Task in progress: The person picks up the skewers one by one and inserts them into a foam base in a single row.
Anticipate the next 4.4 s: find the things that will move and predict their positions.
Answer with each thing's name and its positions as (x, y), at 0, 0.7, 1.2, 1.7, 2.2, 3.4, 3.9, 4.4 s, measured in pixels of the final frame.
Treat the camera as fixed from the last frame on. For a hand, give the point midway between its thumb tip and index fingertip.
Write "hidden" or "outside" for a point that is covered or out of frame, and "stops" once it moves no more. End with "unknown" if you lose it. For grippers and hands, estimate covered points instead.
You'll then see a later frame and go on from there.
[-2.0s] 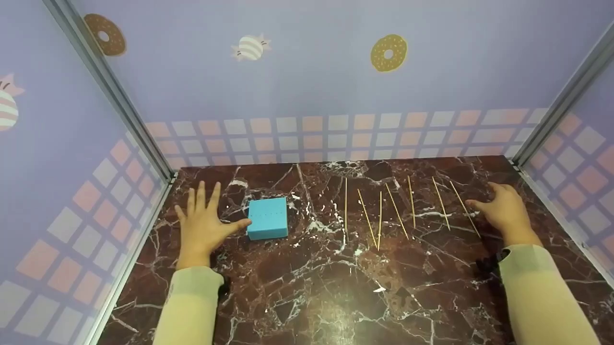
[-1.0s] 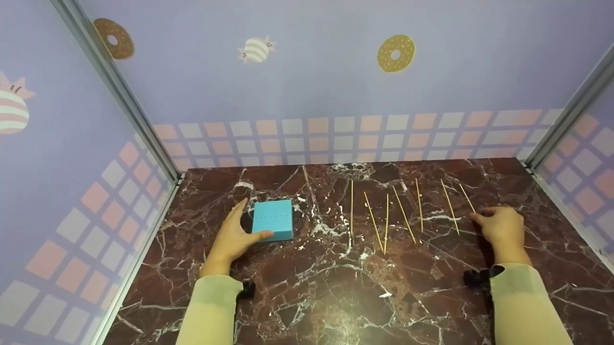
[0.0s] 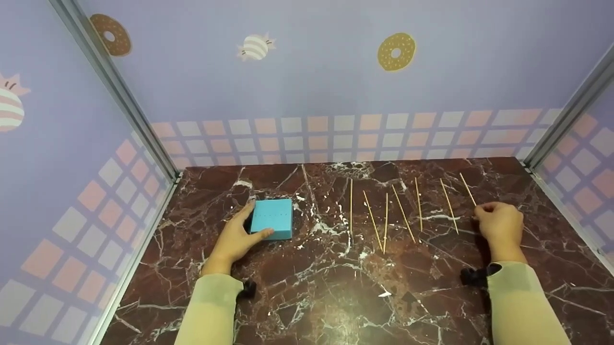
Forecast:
thin wooden skewer: (474, 201) (456, 184) (409, 172) (359, 171) (328, 169) (256, 189) (252, 192) (252, 194)
right hand: (475, 204) (451, 180) (399, 172) (353, 170) (322, 172) (253, 191) (249, 193) (249, 196)

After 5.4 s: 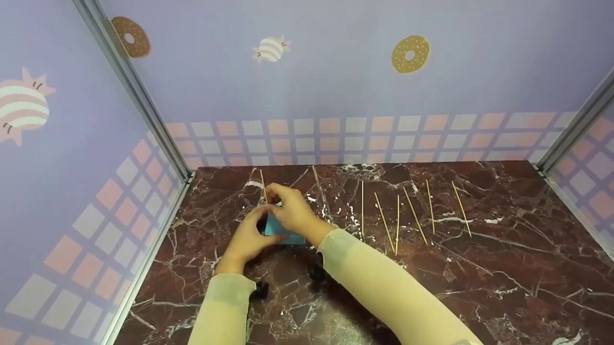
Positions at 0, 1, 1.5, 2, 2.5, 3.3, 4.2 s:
right hand: (264, 200) (282, 189) (354, 171) (406, 168) (433, 161) (456, 177) (459, 201)

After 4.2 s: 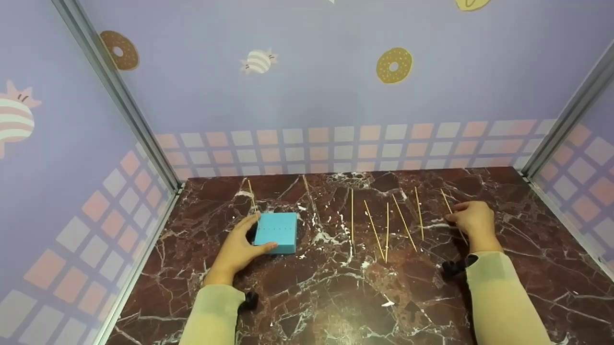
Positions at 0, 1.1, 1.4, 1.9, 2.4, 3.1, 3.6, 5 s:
thin wooden skewer: (452, 215) (449, 206) (450, 205) (440, 205) (440, 202) (423, 195) (380, 194) (281, 187)
right hand: (447, 207) (445, 198) (446, 197) (432, 194) (432, 193) (416, 188) (375, 186) (278, 185)

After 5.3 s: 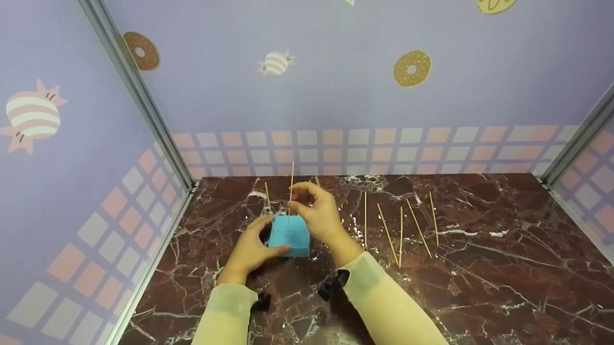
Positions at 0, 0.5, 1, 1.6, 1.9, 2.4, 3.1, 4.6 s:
thin wooden skewer: (292, 194) (285, 202) (284, 203) (283, 203) (281, 206) (275, 208) stops
right hand: (285, 193) (279, 202) (279, 203) (278, 203) (275, 205) (272, 211) stops

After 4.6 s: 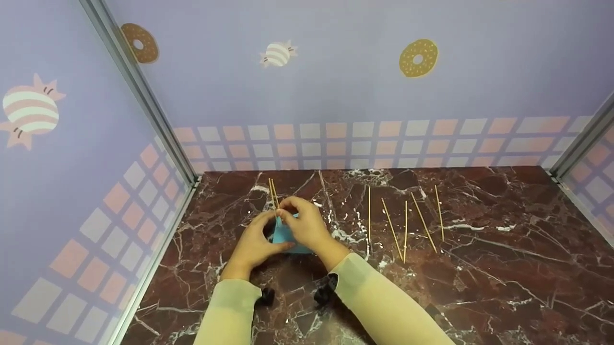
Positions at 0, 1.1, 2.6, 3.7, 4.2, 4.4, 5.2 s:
thin wooden skewer: (439, 214) (439, 214) (439, 214) (441, 213) (446, 188) (450, 183) (413, 174)
right hand: (274, 207) (322, 199) (438, 196) (441, 214) (442, 186) (443, 182) (403, 173)

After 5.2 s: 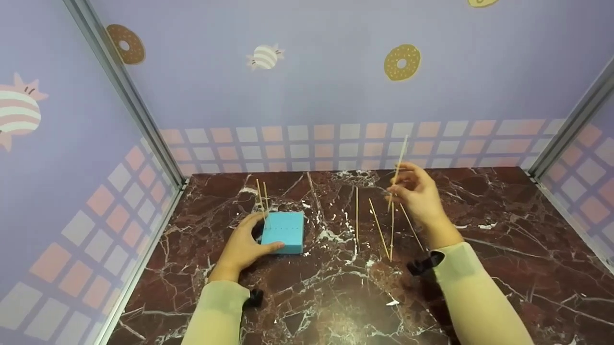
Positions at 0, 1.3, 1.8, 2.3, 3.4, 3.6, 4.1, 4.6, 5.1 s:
thin wooden skewer: (397, 173) (319, 160) (294, 176) (279, 192) (274, 197) (275, 197) (274, 197) (272, 201) (273, 203)
right hand: (389, 173) (311, 164) (289, 181) (273, 195) (269, 200) (269, 200) (268, 202) (266, 207) (267, 209)

